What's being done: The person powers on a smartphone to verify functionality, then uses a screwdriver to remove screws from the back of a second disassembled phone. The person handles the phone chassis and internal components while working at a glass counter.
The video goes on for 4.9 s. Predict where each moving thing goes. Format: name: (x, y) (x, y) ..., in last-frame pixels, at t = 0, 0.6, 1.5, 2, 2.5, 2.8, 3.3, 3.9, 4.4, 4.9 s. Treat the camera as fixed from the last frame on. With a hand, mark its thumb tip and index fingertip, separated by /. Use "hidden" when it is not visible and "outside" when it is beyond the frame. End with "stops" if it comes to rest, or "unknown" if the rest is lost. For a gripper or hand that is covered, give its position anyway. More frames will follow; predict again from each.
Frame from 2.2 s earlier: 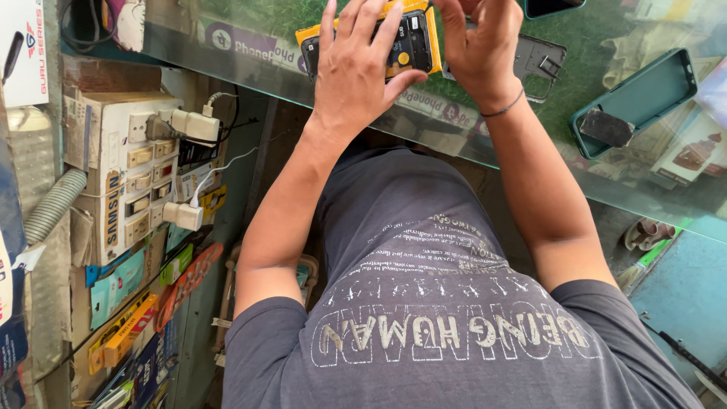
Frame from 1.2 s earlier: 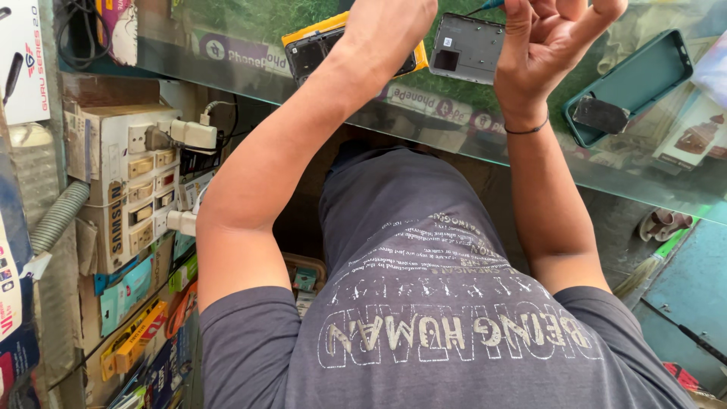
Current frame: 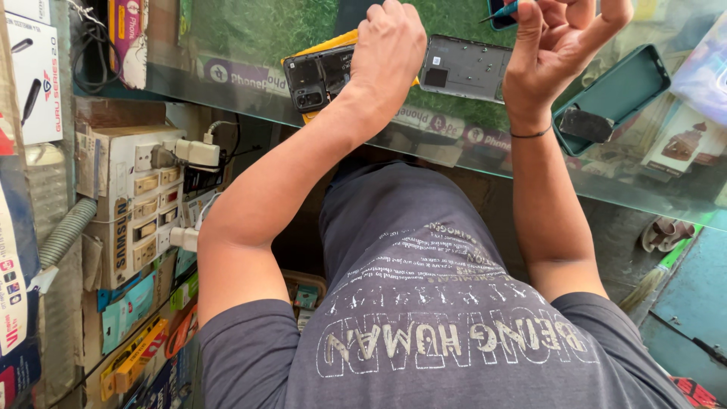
teal precision screwdriver: (505, 10) (519, 13) (427, 25) (403, 34) (387, 41) (391, 35) (388, 33) (385, 35) (392, 33) (399, 29)
left hand: (399, 30)/(397, 25) (458, 55)/(460, 42) (399, 90)/(379, 34) (401, 88)/(379, 34) (399, 86)/(381, 31) (401, 85)/(381, 34) (399, 84)/(378, 31) (393, 85)/(377, 34) stops
right hand: (522, 2)/outside outside (409, 38)/(448, 11) (384, 52)/(414, 26) (384, 58)/(404, 28) (385, 37)/(394, 15) (392, 40)/(396, 22) (373, 45)/(386, 16) (381, 42)/(396, 11) (389, 39)/(408, 9)

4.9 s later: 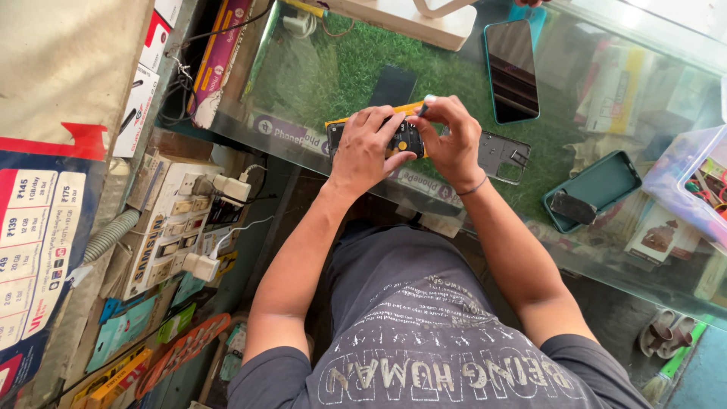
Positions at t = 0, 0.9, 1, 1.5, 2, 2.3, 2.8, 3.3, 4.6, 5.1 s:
teal precision screwdriver: (421, 111) (417, 108) (419, 109) (427, 103) (444, 98) (519, 96) (534, 101) (436, 122) (423, 124) (424, 123)
left hand: (411, 157)/(403, 113) (411, 156)/(403, 111) (411, 156)/(403, 112) (408, 151)/(404, 113) (418, 128)/(414, 118) (443, 129)/(438, 126) (414, 121)/(421, 118) (411, 161)/(405, 120) (414, 160)/(410, 118) (414, 160)/(411, 118)
right hand: (412, 118)/(431, 98) (409, 123)/(424, 99) (410, 117)/(428, 94) (420, 112)/(443, 86) (434, 108)/(468, 81) (501, 97)/(554, 84) (517, 102)/(577, 88) (426, 130)/(454, 112) (410, 130)/(425, 113) (416, 130)/(429, 112)

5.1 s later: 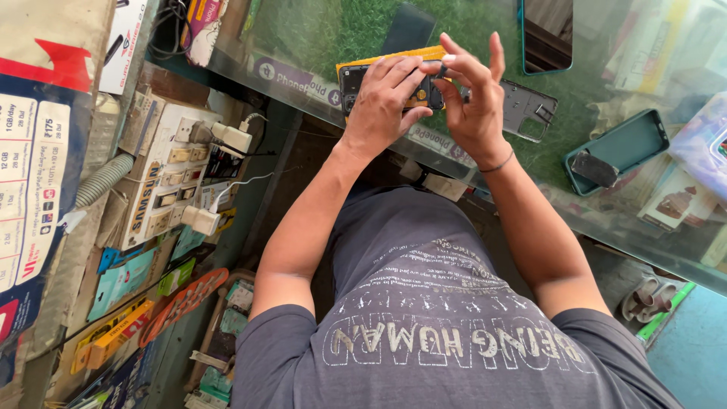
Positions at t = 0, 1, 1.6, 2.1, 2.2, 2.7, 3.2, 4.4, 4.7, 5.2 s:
teal precision screwdriver: (442, 72) (444, 64) (446, 58) (464, 53) (472, 53) (515, 59) (577, 56) (464, 74) (447, 79) (450, 70)
left hand: (426, 115)/(426, 66) (427, 114)/(425, 66) (426, 113)/(424, 67) (426, 99)/(426, 81) (425, 91)/(426, 85) (426, 85)/(424, 84) (464, 88)/(464, 86) (432, 116)/(433, 62) stops
right hand: (432, 80)/(449, 58) (436, 74)/(454, 46) (434, 70)/(456, 39) (449, 65)/(487, 35) (457, 64)/(498, 35) (497, 64)/(554, 44) (559, 60)/(630, 49) (444, 80)/(481, 62) (431, 84)/(456, 71) (434, 80)/(459, 53)

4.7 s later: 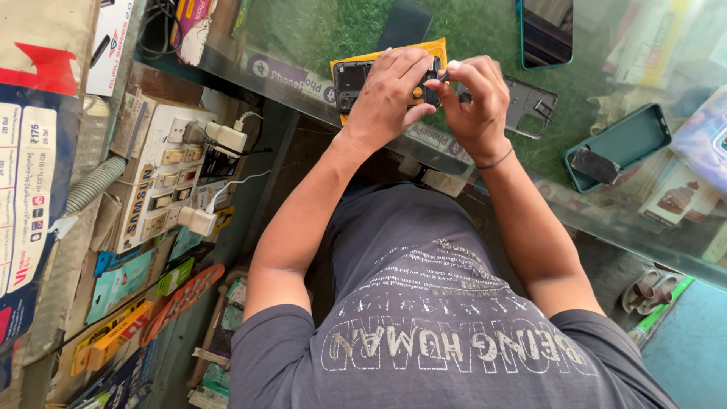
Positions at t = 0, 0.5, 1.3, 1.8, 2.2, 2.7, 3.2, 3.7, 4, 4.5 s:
teal precision screwdriver: (444, 75) (447, 66) (453, 59) (452, 55) (453, 57) (456, 52) (484, 52) (518, 60) (531, 56) (533, 62)
left hand: (429, 112)/(432, 59) (429, 111)/(433, 57) (430, 110)/(433, 58) (430, 109)/(432, 56) (430, 107)/(431, 55) (431, 108)/(430, 54) (424, 89)/(426, 70) (436, 81)/(433, 80) (440, 79)/(433, 81) (432, 79)/(434, 76)
right hand: (428, 80)/(453, 68) (431, 77)/(456, 49) (439, 70)/(462, 41) (442, 70)/(463, 42) (437, 69)/(470, 37) (440, 64)/(472, 31) (471, 60)/(513, 32) (506, 64)/(559, 46) (517, 60)/(575, 41) (519, 65)/(579, 47)

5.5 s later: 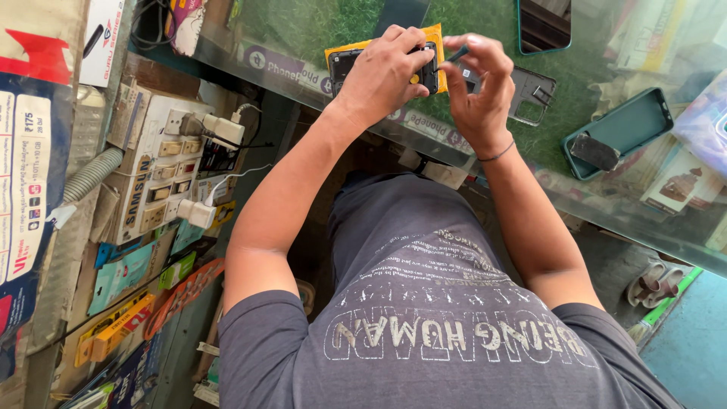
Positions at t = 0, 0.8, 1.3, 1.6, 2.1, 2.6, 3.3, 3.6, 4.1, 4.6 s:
teal precision screwdriver: (456, 56) (456, 44) (498, 48) (484, 62) (467, 67) (455, 74) (456, 67) (449, 65) (456, 61) (451, 58)
left hand: (423, 94)/(429, 56) (422, 93)/(428, 56) (426, 69)/(427, 67) (426, 67)/(432, 57) (417, 101)/(411, 35) stops
right hand: (441, 65)/(476, 41) (444, 52)/(482, 19) (480, 54)/(541, 32) (468, 71)/(523, 43) (453, 76)/(489, 53) (438, 80)/(472, 62) (443, 76)/(466, 54) (442, 71)/(458, 46) (445, 73)/(469, 47) (435, 70)/(462, 36)

